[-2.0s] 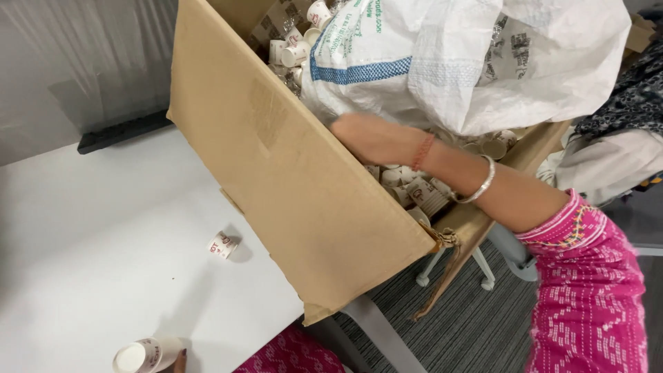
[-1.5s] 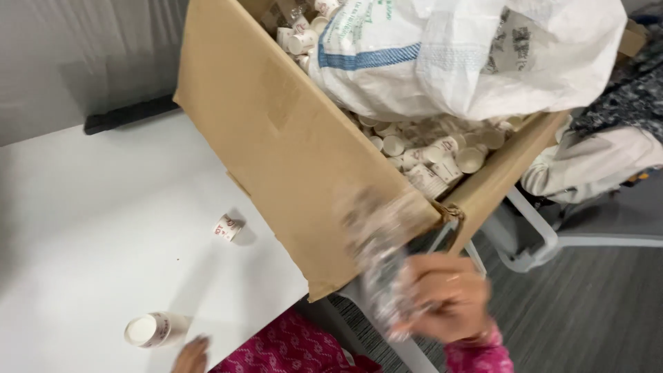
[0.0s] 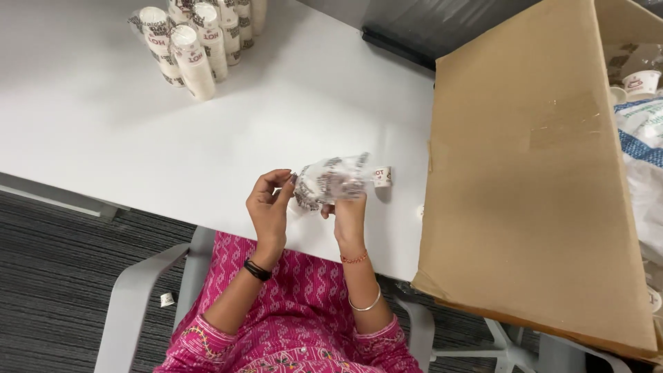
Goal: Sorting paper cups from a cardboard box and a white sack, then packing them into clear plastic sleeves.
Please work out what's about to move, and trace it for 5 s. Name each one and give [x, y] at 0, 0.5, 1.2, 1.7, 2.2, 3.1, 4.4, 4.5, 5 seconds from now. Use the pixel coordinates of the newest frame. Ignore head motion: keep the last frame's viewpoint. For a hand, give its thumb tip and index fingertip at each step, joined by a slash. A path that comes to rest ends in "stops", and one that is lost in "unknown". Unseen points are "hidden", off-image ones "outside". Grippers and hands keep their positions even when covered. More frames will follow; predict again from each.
clear printed plastic sleeve: [331, 181] [317, 189] [306, 184] [311, 186] [307, 179] [306, 190] [146, 84] [148, 84] [151, 82]
tall stack of paper cups: [309, 197] [313, 203] [309, 190] [312, 189] [308, 182] [307, 193] [148, 85] stops
left hand: [293, 182]/[290, 173] [289, 201]/[293, 193] [315, 217]/[301, 196] [316, 234]/[316, 228] [319, 226]/[320, 218] [310, 223]/[305, 201] [174, 112]/[137, 91] [175, 112]/[139, 91] [191, 132]/[135, 112]
right hand: [333, 181]/[327, 179] [322, 208]/[324, 202] [323, 217]/[325, 200] [331, 216]/[334, 220] [325, 222]/[330, 216] [321, 215]/[328, 212] [309, 207]/[309, 208] stops

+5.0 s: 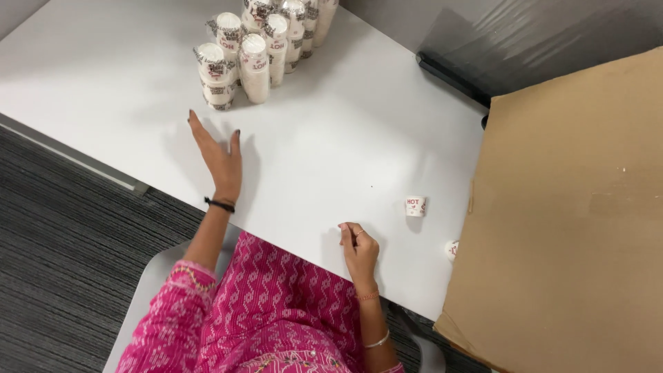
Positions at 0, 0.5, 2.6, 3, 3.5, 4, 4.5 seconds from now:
left hand: [242, 136]/[196, 111] [427, 291]/[439, 281] unknown
right hand: [343, 229]/[341, 229] outside [613, 316]/[606, 303] [642, 310]/[649, 307] [644, 305]/[654, 302] [645, 307]/[650, 299] [662, 321]/[662, 312]

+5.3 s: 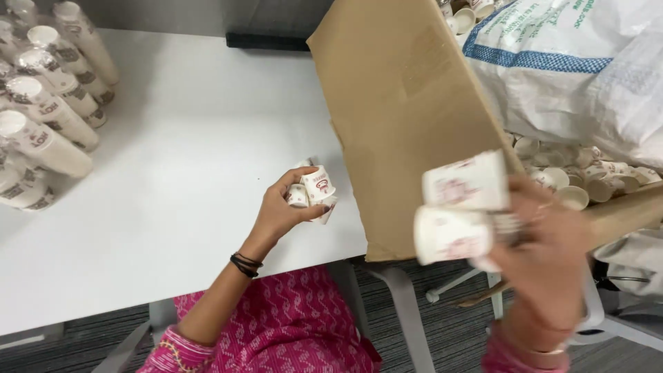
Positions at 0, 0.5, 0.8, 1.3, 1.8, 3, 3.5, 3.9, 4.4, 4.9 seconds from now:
few nested paper cups: hidden [335, 194] [332, 187] [335, 174] [335, 174] [202, 224] [185, 230] [192, 234] [168, 242] [217, 227]
white paper cup with red print: [317, 185] [291, 194] [293, 188] [276, 166] [255, 159] stops
white paper cup with red print: [297, 196] [279, 205] [282, 204] stops
short stack of paper cups: hidden hidden hidden [321, 210] [309, 191] [300, 199] stops
left hand: [324, 208]/[316, 172] [299, 209]/[286, 179] [302, 204]/[291, 178] [282, 191]/[277, 166] [257, 192]/[252, 166] [209, 230]/[195, 218] [195, 232]/[173, 226] [203, 237]/[179, 228] [181, 239]/[160, 236] [227, 234]/[200, 216]
right hand: [465, 214]/[471, 195] [333, 205]/[337, 197] [338, 202]/[341, 190] [326, 218]/[344, 193] [322, 194]/[318, 179] [211, 236]/[206, 208] [222, 243]/[219, 213] [204, 253]/[203, 214] [216, 241]/[220, 213] [237, 250]/[244, 213]

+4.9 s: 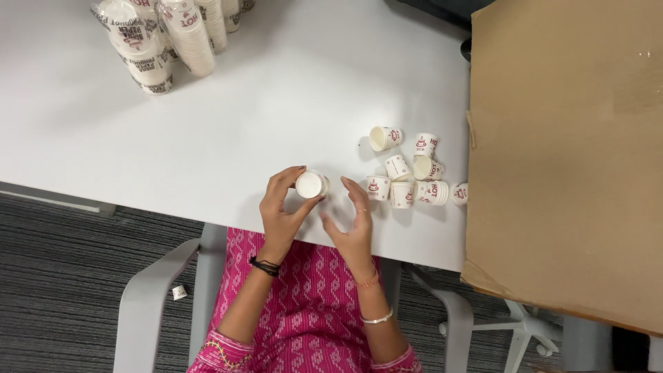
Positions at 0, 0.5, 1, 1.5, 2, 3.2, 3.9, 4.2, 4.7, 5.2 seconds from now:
few nested paper cups: [311, 185] [325, 189] hidden hidden hidden hidden hidden hidden hidden hidden
white paper cup with red print: [385, 138] [385, 138] [385, 138] [387, 140] [291, 189] [298, 187] [331, 190] hidden hidden hidden
white paper cup with red print: [378, 188] [380, 188] [332, 185] [329, 191] [329, 191] [329, 191] hidden hidden hidden hidden
white paper cup with red print: [397, 167] [397, 167] [397, 167] [397, 167] [397, 167] [397, 167] [365, 156] [349, 176] [328, 192] [328, 192]
white paper cup with red print: [402, 194] [402, 194] [402, 194] [402, 194] [402, 194] [402, 194] [402, 194] [402, 194] [397, 196] [355, 198]
left hand: [320, 197]/[303, 169] [334, 204]/[323, 175] [331, 205]/[321, 170] [326, 206]/[312, 172] [277, 189]/[290, 168] [296, 192]/[292, 170] [344, 208]/[328, 169] [341, 214]/[319, 160] [344, 224]/[318, 163] [308, 221]/[313, 173]
right hand: [322, 215]/[344, 182] [366, 191]/[393, 177] [333, 201]/[343, 175] [386, 135]/[397, 128] [316, 186]/[316, 179] [366, 190]/[363, 183] [357, 160]/[367, 145] [345, 192]/[358, 177] [383, 197]/[408, 175] [346, 212]/[357, 183]

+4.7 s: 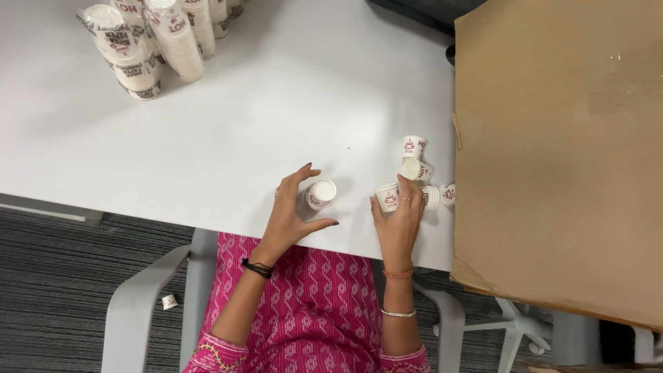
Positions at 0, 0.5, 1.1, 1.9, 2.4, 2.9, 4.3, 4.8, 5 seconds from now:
white paper cup with red print: [388, 197] [347, 198] [327, 188] [327, 188] [327, 188] hidden hidden hidden hidden
short stack of paper cups: [429, 196] [429, 196] [422, 193] [297, 215] [290, 208] [258, 191] [281, 202] [260, 197] [267, 192]
left hand: [337, 225]/[311, 165] [302, 222]/[306, 175] [299, 218]/[295, 167] [299, 233]/[308, 197] [295, 225]/[300, 197] [265, 204]/[269, 173] [291, 216]/[289, 189] [268, 212]/[268, 184] [276, 206]/[271, 177]
right hand: [375, 199]/[399, 176] [339, 212]/[349, 184] [410, 215]/[411, 189] [296, 240]/[311, 197] [298, 236]/[309, 194] [321, 203]/[340, 177] [314, 215]/[351, 169] [311, 225]/[324, 202] [335, 200]/[366, 168]

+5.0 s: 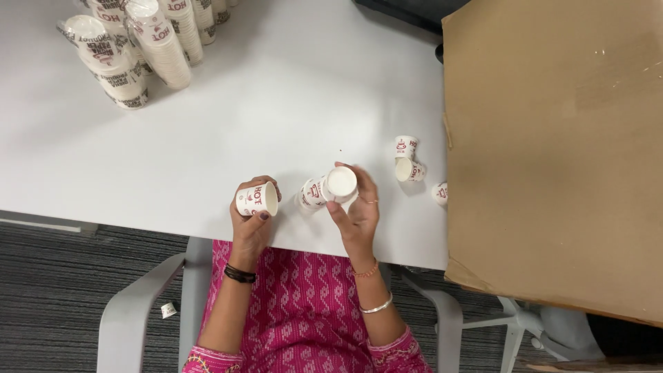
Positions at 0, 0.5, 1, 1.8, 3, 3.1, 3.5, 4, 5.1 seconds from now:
short stack of paper cups: [257, 199] [257, 196] [266, 179] [321, 187] hidden hidden hidden hidden hidden
white paper cup with red print: [409, 170] [409, 170] [409, 170] [409, 170] [315, 191] [312, 194] [314, 195] [315, 198] hidden
white paper cup with red print: [440, 193] [440, 193] [440, 193] [440, 193] [440, 193] [440, 193] [440, 193] [440, 193] [311, 194]
left hand: [268, 212]/[262, 184] [273, 208]/[264, 177] [287, 189]/[268, 162] [331, 198]/[318, 171] [322, 210]/[308, 185] [322, 210]/[309, 184] [325, 213]/[313, 184] [330, 218]/[301, 176] [284, 235]/[257, 209]
right hand: [326, 205]/[356, 171] [322, 199]/[342, 170] [305, 216]/[339, 165] [303, 226]/[332, 173] [321, 207]/[325, 194] [328, 208]/[321, 201] [426, 196]/[440, 190] [430, 191]/[452, 188] [308, 209]/[318, 194]

